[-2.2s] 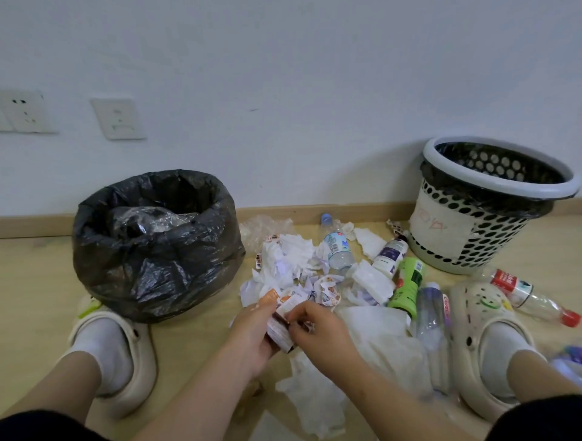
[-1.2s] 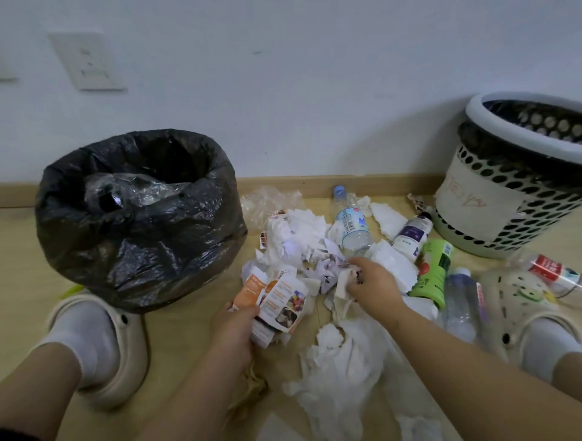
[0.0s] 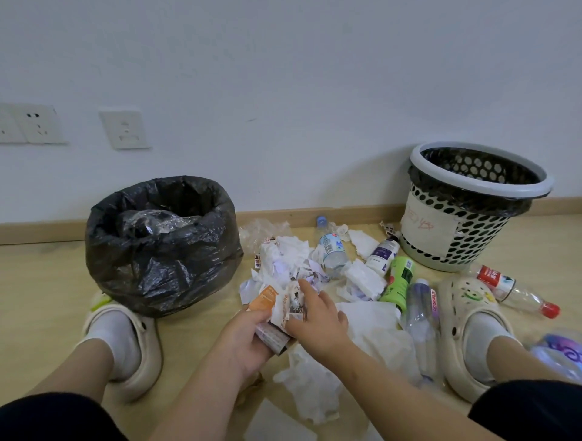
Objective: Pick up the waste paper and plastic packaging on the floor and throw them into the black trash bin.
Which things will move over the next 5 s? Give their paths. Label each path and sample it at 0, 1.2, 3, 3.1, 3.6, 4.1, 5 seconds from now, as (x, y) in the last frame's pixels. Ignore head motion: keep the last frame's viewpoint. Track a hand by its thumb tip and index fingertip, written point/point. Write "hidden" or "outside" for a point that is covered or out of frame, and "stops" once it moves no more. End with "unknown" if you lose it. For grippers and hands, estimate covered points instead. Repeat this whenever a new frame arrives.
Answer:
bunch of orange and white printed paper scraps: (276, 316) (289, 315) (311, 296) (313, 293) (327, 248) (350, 219) (309, 228)
torn leaflet with small photos: (260, 256) (260, 256) (269, 246) (271, 242) (279, 214) (287, 217) (283, 249)
left hand: (278, 306)/(287, 298) (286, 326)/(283, 311) (265, 260)/(267, 262) (264, 255)/(266, 261) (256, 192)/(259, 195) (246, 213)/(248, 204) (276, 228)/(271, 220)
right hand: (290, 320)/(294, 278) (290, 321)/(294, 302) (315, 295)/(319, 287) (317, 293)/(320, 286) (335, 245)/(337, 235) (340, 228)/(345, 220) (297, 254)/(301, 234)

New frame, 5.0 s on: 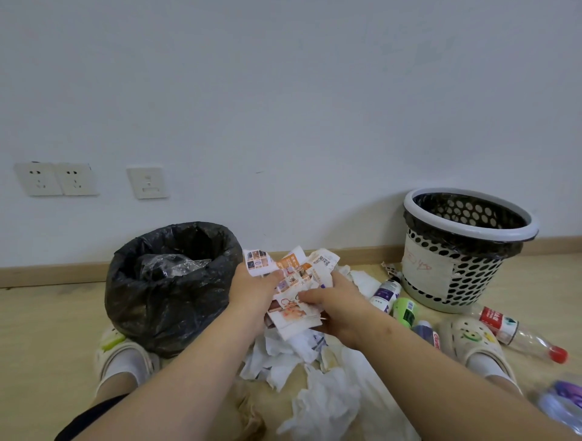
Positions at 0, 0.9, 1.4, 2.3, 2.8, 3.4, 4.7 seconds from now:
bunch of orange and white printed paper scraps: (307, 273) (265, 259) (217, 236) (218, 268) (237, 290) (229, 305) (200, 284)
torn leaflet with small photos: (284, 293) (236, 280) (189, 253) (197, 273) (215, 277) (210, 305) (190, 281)
left hand: (278, 273)/(273, 265) (235, 289)/(229, 264) (186, 256)/(187, 228) (199, 280)/(199, 277) (208, 288)/(205, 260) (214, 330)/(207, 317) (263, 371)/(275, 358)
right hand: (297, 298)/(300, 278) (267, 272)/(261, 268) (214, 244)/(209, 244) (219, 289)/(228, 265) (256, 305)/(251, 282) (242, 299)/(238, 272) (313, 404)/(303, 387)

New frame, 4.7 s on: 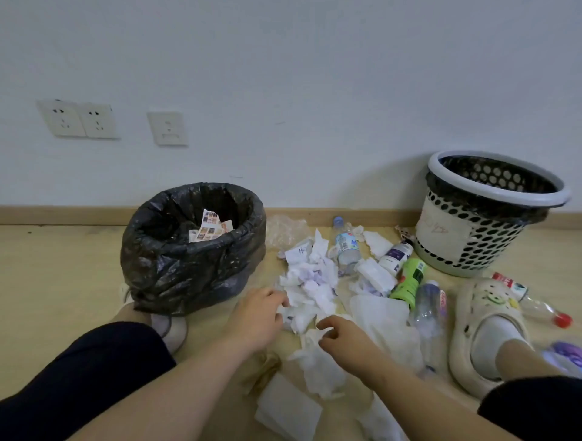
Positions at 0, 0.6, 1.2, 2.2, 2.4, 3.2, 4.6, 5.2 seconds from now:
crumpled brown paper: (264, 373) (264, 373) (250, 334) (316, 329) (296, 333) (305, 344) hidden hidden
flat folded white tissue: (289, 408) (298, 413) (306, 389) (304, 391) (304, 391) (304, 391) (284, 380) (277, 359)
small white tissue piece: (380, 422) (360, 419) (342, 396) (348, 404) (348, 404) (350, 367) (260, 378) (266, 348)
left hand: (278, 307)/(289, 297) (284, 414)/(287, 366) (294, 382)/(286, 352) (310, 324)/(298, 327) (292, 335)/(289, 337) (297, 350)/(292, 356) (252, 370)/(251, 368) (273, 347)/(280, 354)
right hand: (322, 337)/(313, 324) (363, 424)/(351, 388) (353, 383)/(340, 360) (323, 348)/(314, 334) (355, 373)/(347, 366) (355, 374)/(365, 379) (289, 367)/(293, 368) (285, 359)/(286, 359)

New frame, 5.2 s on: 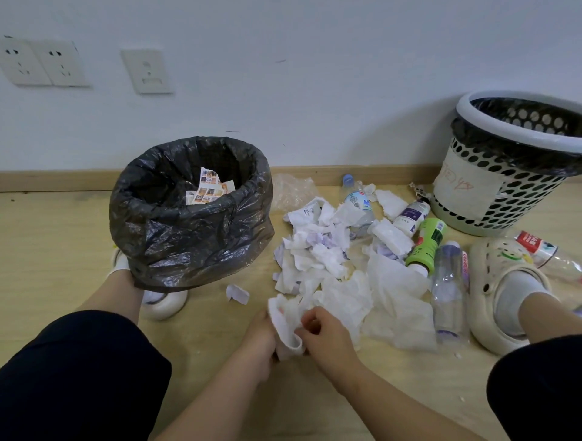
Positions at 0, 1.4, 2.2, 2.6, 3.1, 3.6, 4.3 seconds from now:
crumpled brown paper: hidden hidden (193, 136) (174, 160) hidden hidden (184, 199)
flat folded white tissue: (289, 329) (302, 251) (206, 150) (216, 153) (219, 200) (216, 197) (214, 190)
small white tissue piece: (277, 318) (287, 251) (207, 177) (169, 142) hidden hidden hidden
left hand: (283, 316)/(292, 323) (292, 246)/(296, 246) (196, 144)/(201, 140) (166, 163)/(164, 157) (182, 205)/(192, 207) (180, 191)/(191, 182) (253, 219)/(260, 211)
right hand: (298, 329)/(299, 329) (329, 231)/(329, 220) (198, 144)/(195, 129) (223, 150)/(218, 138) (202, 212)/(219, 208) (218, 185)/(224, 176) (285, 238)/(287, 227)

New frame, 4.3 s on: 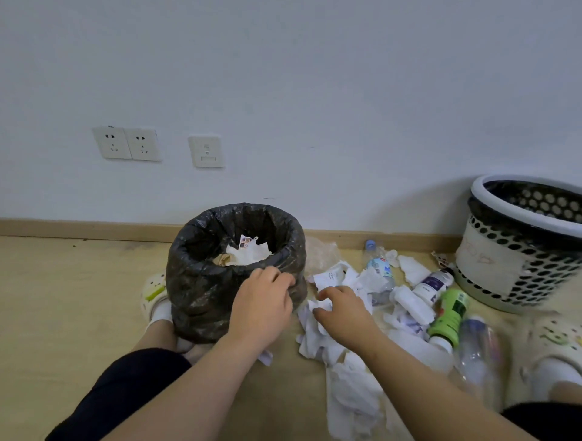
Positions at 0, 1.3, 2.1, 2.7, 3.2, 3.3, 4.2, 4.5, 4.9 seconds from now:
crumpled white tissue: (353, 393) (358, 401) (326, 372) (327, 381) (326, 384) (328, 384) (322, 374) (326, 372) (320, 373)
large thin white tissue: (414, 359) (414, 359) (395, 392) (380, 405) (375, 402) (381, 402) (394, 396) (371, 387) (355, 387)
small pale lilac paper scrap: hidden hidden hidden hidden (336, 380) (338, 378) (346, 386) (348, 388) (332, 374)
left hand: (287, 286)/(294, 278) (328, 401)/(335, 381) (337, 389)/(348, 358) (324, 383)/(327, 362) (315, 370)/(318, 376) (316, 363)/(318, 369) (374, 391)/(385, 387) (333, 388)/(341, 374) (330, 381)/(332, 371)
right hand: (314, 304)/(315, 293) (390, 438)/(388, 423) (384, 404)/(380, 392) (411, 409)/(408, 374) (384, 403)/(384, 406) (388, 403)/(389, 407) (387, 386)/(399, 380) (386, 405)/(378, 400) (366, 417)/(365, 409)

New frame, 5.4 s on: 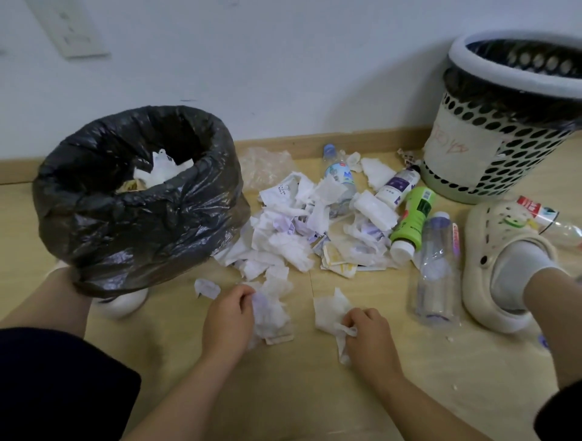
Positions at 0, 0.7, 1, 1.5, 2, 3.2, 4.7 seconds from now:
crumpled white tissue: (271, 305) (266, 305) (269, 305) (265, 289) (215, 279) (136, 170) (142, 181)
large thin white tissue: (334, 318) (310, 309) (310, 312) (318, 275) (286, 226) (155, 168) (162, 176)
small pale lilac paper scrap: (261, 306) (194, 324) stops
left hand: (244, 290)/(252, 287) (257, 306)/(264, 295) (263, 300)/(264, 301) (271, 272)/(266, 278) (224, 237)/(217, 244) (106, 166)/(122, 150) (208, 295)/(208, 284)
right hand: (354, 327)/(344, 320) (326, 322)/(315, 315) (324, 321)/(316, 314) (337, 281)/(324, 270) (311, 228)/(302, 208) (150, 162)/(160, 152) (266, 279)/(271, 257)

